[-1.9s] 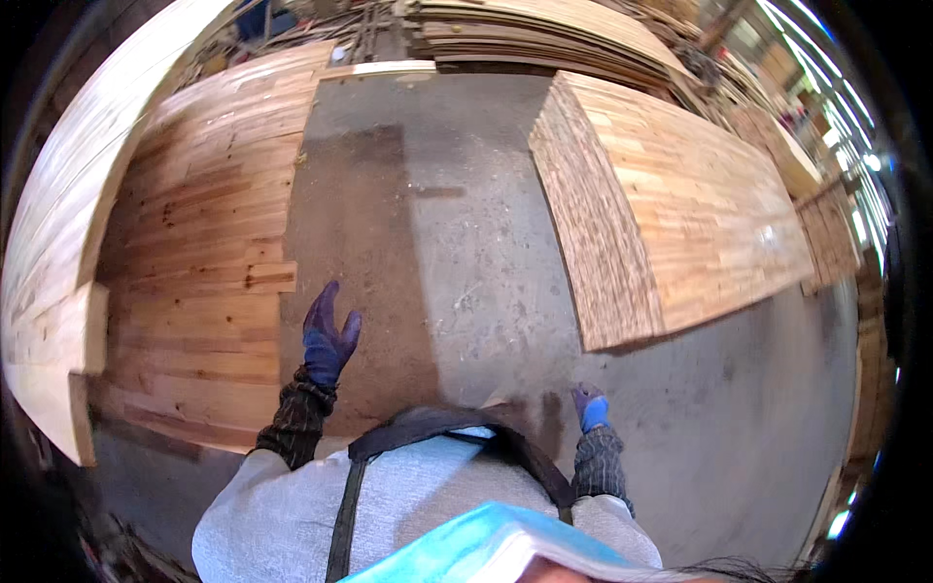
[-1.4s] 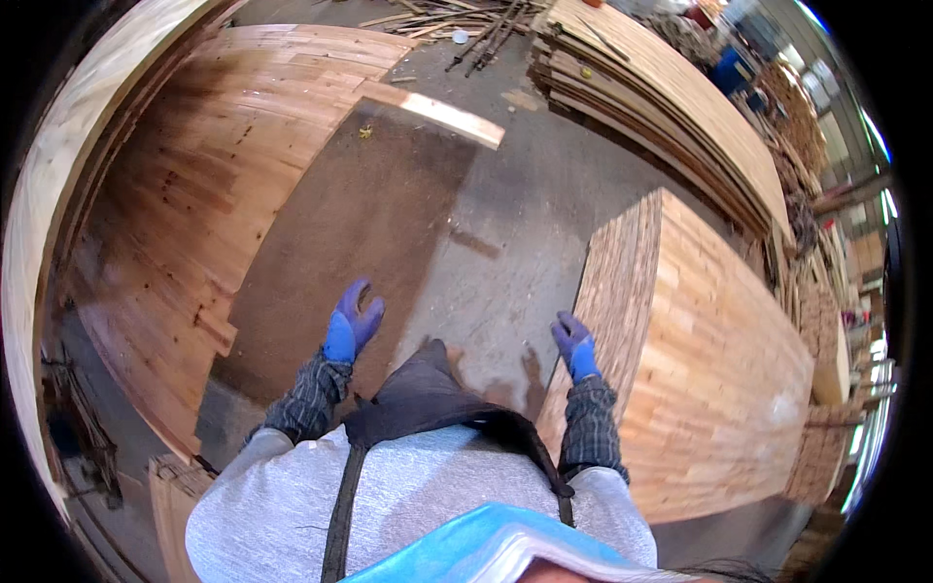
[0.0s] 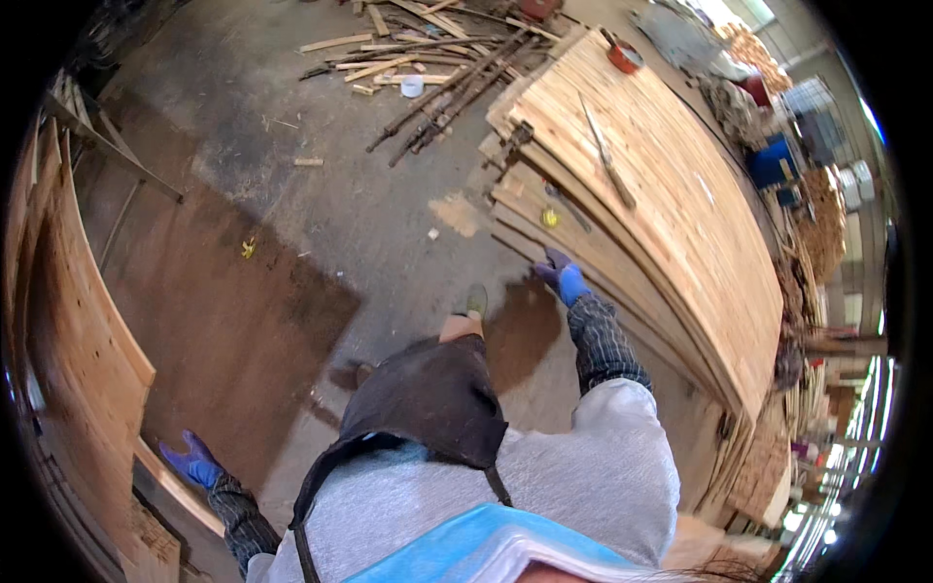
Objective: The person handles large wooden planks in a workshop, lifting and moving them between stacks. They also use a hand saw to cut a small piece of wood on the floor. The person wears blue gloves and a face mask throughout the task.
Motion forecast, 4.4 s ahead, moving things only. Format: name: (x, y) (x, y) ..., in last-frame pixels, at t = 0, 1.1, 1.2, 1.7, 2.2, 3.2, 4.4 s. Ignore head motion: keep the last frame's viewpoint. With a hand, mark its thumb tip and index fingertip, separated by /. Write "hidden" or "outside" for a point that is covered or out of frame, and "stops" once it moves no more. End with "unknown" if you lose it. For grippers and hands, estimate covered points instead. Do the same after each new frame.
hand saw with yellow and black handle: (604, 150) (463, 161) (384, 166) (148, 431) (129, 455) (130, 452) (133, 429)
left hand: (183, 443)/(162, 453) (362, 494)/(356, 494) (353, 472)/(340, 489) (197, 482)/(179, 506) (189, 475)/(175, 492) (185, 475)/(174, 480) (190, 478)/(175, 484)
right hand: (533, 263)/(538, 248) (495, 186)/(487, 173) (433, 201)/(419, 186) (171, 399)/(161, 388) (140, 420)/(134, 413) (141, 411)/(137, 400) (143, 386)/(140, 373)

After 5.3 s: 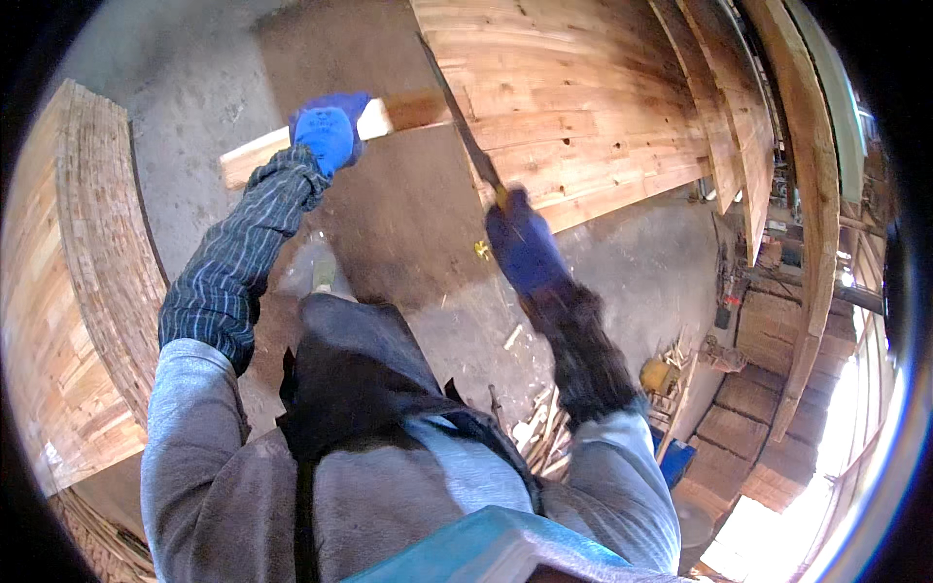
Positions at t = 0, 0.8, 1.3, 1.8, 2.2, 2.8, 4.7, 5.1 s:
hand saw with yellow and black handle: (468, 137) (474, 178) (463, 145) (449, 111) (462, 128) (437, 80) (433, 85) (439, 92)
right hand: (497, 219)/(506, 217) (498, 261)/(507, 256) (483, 222)/(495, 220) (472, 189)/(484, 183) (486, 201)/(495, 198) (469, 164)/(478, 166) (462, 165)/(474, 170) (466, 158)/(474, 175)

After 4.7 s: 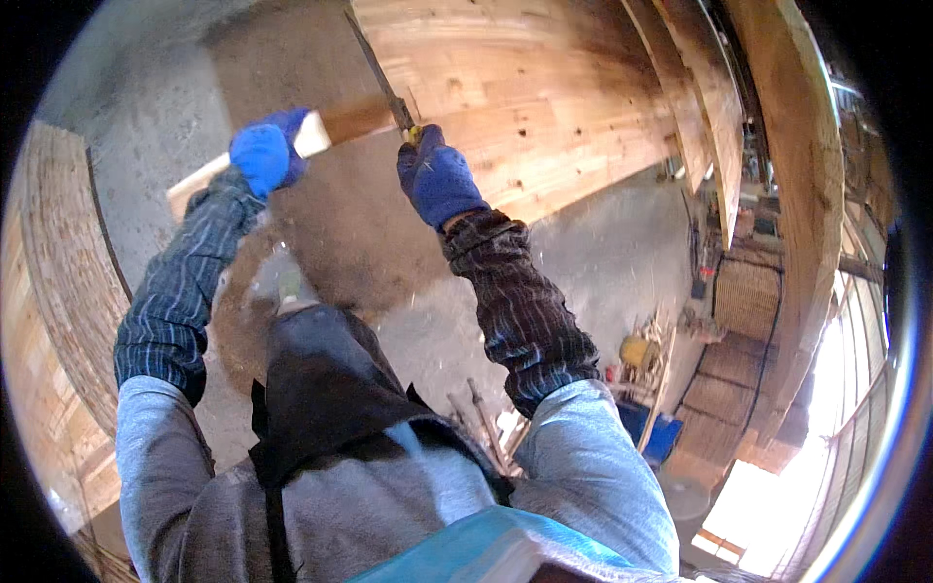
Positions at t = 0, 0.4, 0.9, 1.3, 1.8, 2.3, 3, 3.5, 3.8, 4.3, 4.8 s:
hand saw with yellow and black handle: (385, 85) (391, 92) (396, 110) (406, 135) (399, 134) (391, 184) (385, 202) (388, 197) (382, 167) (376, 183) (386, 202)
short pale wood strip: (281, 146) (283, 145) (278, 140) (279, 143) (272, 145) (264, 143) (262, 143) (266, 145) (272, 136) (274, 134) (276, 146)
left hand: (299, 148)/(304, 112) (298, 150)/(304, 113) (293, 147)/(302, 106) (290, 148)/(297, 110) (290, 155)/(297, 111) (279, 158)/(285, 117) (279, 142)/(282, 114) (285, 148)/(287, 119) (282, 142)/(285, 117) (282, 145)/(284, 116) (281, 155)/(284, 122)
right hand: (418, 167)/(431, 171) (422, 160)/(432, 177) (419, 194)/(435, 195) (428, 218)/(442, 211) (429, 218)/(440, 214) (408, 291)/(421, 273) (394, 289)/(400, 279) (397, 290)/(401, 278) (392, 258)/(391, 248) (402, 267)/(393, 259) (396, 284)/(396, 274)

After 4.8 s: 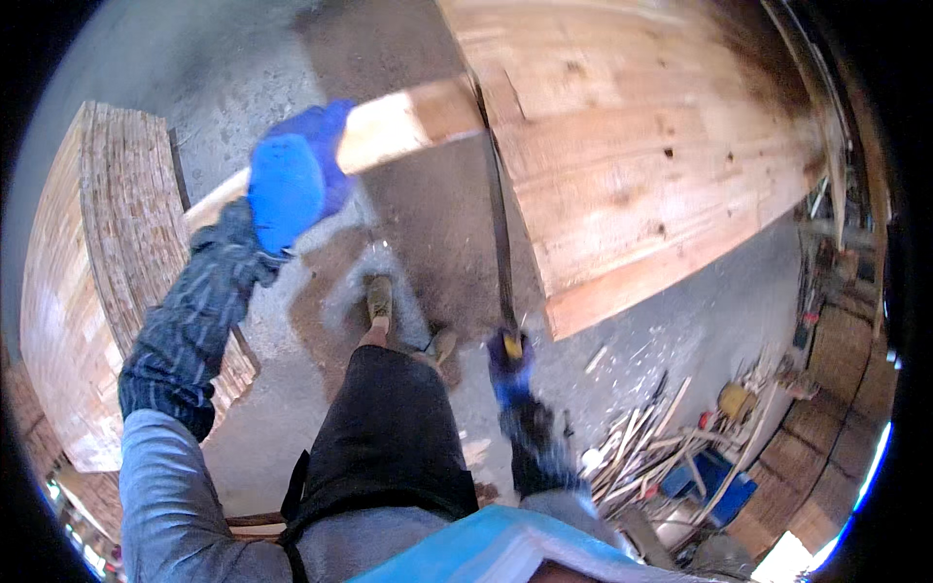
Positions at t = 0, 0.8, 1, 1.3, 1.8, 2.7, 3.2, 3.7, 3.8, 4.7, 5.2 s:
hand saw with yellow and black handle: (499, 219) (485, 104) (493, 214) (489, 145) (495, 149) (478, 153) (489, 208) (481, 208) (488, 219) (487, 154) (487, 142)
short pale wood strip: (338, 144) (339, 128) (337, 147) (335, 131) (337, 134) (332, 134) (338, 129) (333, 115) (331, 117) (333, 131) (334, 129)
left hand: (346, 157)/(347, 113) (342, 140)/(343, 99) (346, 155)/(346, 116) (351, 146)/(351, 102) (349, 148)/(348, 109) (341, 151)/(343, 103) (346, 148)/(345, 97) (343, 139)/(341, 89) (341, 144)/(338, 94) (345, 145)/(345, 104) (344, 144)/(343, 100)
right hand: (499, 323)/(501, 309) (476, 223)/(487, 206) (504, 315)/(496, 300) (489, 261)/(495, 252) (487, 282)/(497, 266) (476, 272)/(483, 258) (482, 327)/(485, 323) (499, 332)/(509, 327) (498, 337)/(505, 334) (492, 298)/(502, 282) (487, 273)/(496, 257)

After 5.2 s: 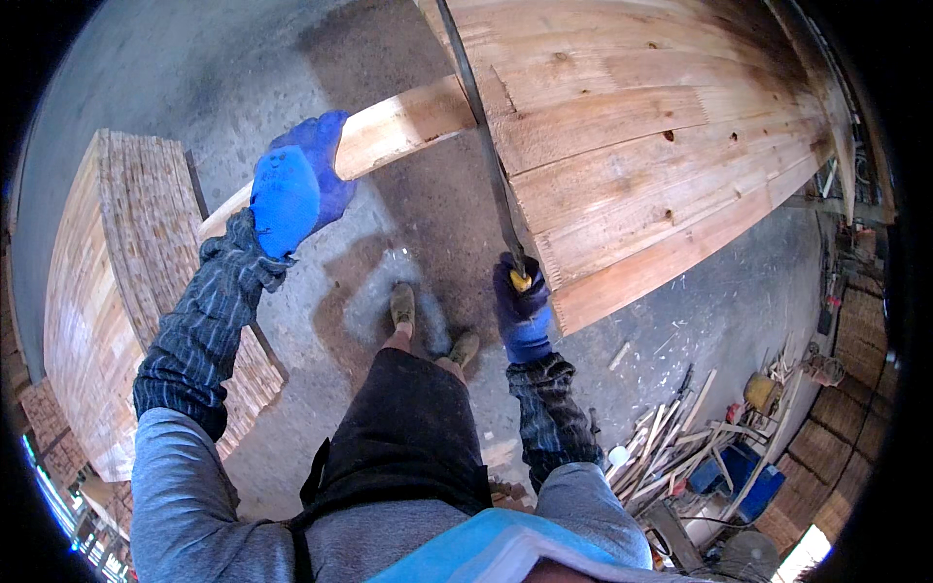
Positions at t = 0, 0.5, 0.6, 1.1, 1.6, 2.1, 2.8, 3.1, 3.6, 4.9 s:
hand saw with yellow and black handle: (488, 149) (490, 171) (481, 178) (488, 222) (490, 225) (544, 280) (493, 141) (489, 121) (524, 213) (536, 277)
short pale wood strip: (340, 150) (345, 146) (340, 138) (343, 146) (345, 142) (355, 152) (356, 153) (356, 152) (375, 147) (374, 183)
left hand: (350, 164)/(345, 123) (350, 160)/(348, 116) (347, 162)/(344, 118) (349, 166)/(342, 118) (354, 166)/(343, 119) (364, 168)/(357, 126) (368, 166)/(361, 125) (366, 166)/(360, 125) (377, 164)/(370, 125) (379, 193)/(419, 193)
right hand: (498, 275)/(505, 259) (509, 277)/(506, 270) (484, 282)/(486, 275) (503, 341)/(510, 336) (511, 353)/(517, 343) (541, 411)/(549, 404) (497, 272)/(507, 256) (496, 250)/(512, 233) (538, 335)/(546, 326) (542, 386)/(552, 377)

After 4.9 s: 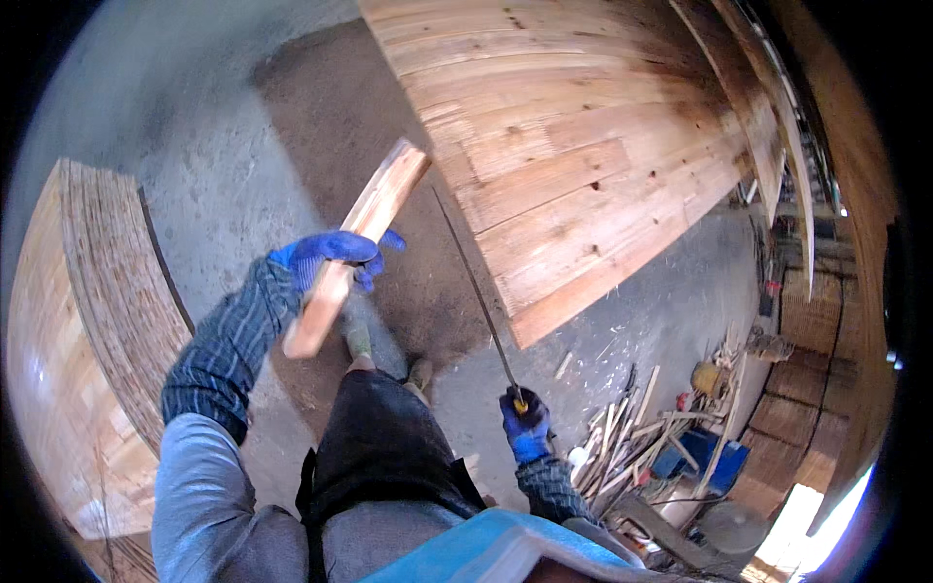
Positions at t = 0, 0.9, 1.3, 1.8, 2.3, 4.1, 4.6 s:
hand saw with yellow and black handle: (484, 306) (432, 203) (430, 210) (523, 417) (542, 546) hidden hidden
short pale wood strip: (359, 240) (338, 277) (348, 298) (325, 275) (492, 429) hidden hidden
left hand: (367, 252)/(393, 247) (381, 221)/(398, 240) (384, 224)/(413, 250) (330, 237)/(340, 241) (508, 428)/(503, 419) (232, 386)/(215, 365) (192, 139)/(180, 115)
right hand: (500, 397)/(507, 389) (445, 282)/(454, 273) (475, 260)/(472, 249) (521, 463)/(528, 462) (497, 551)/(495, 555) (402, 373)/(398, 361) (346, 46)/(367, 27)

